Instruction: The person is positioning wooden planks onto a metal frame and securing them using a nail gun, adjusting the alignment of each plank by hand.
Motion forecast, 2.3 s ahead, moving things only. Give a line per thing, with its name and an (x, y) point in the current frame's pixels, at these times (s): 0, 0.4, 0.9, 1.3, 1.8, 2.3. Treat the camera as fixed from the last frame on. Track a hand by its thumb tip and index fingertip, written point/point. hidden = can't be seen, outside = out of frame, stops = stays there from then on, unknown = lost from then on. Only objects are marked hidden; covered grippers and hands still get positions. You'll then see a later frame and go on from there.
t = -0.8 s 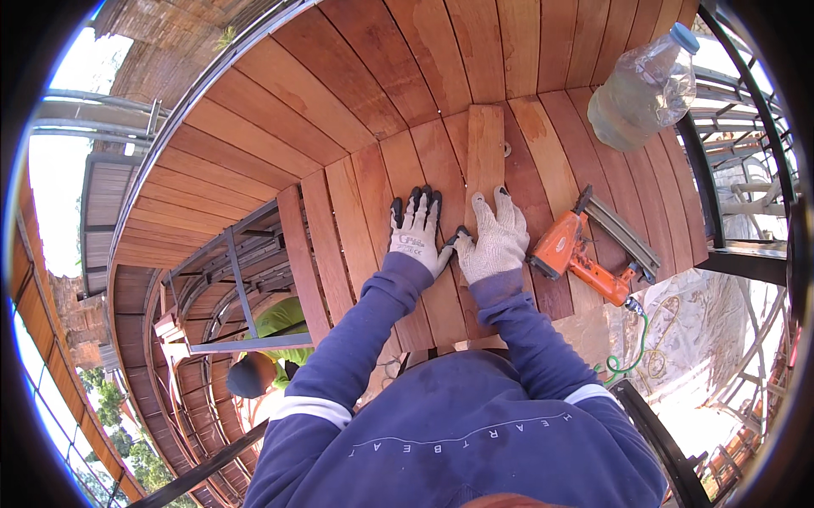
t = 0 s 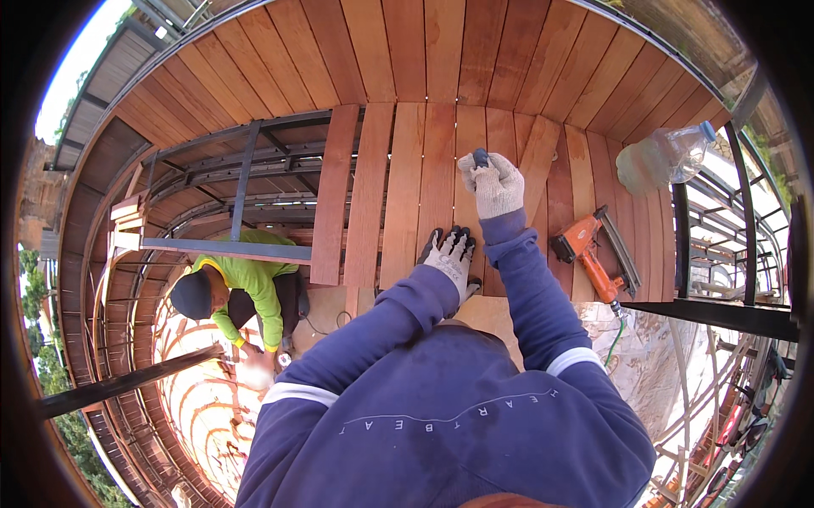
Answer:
orange nail gun: (593, 254) (593, 254) (593, 254) (594, 248) (593, 244) (595, 196)
left hand: (476, 282)/(467, 242) (477, 282)/(470, 245) (421, 204)/(408, 170) (417, 187)/(404, 158) (417, 187)/(405, 157) unknown
right hand: (480, 163)/(470, 161) (461, 151)/(450, 152) (563, 239)/(570, 212) (587, 285)/(608, 253) (592, 270)/(606, 233) (594, 229)/(599, 214)

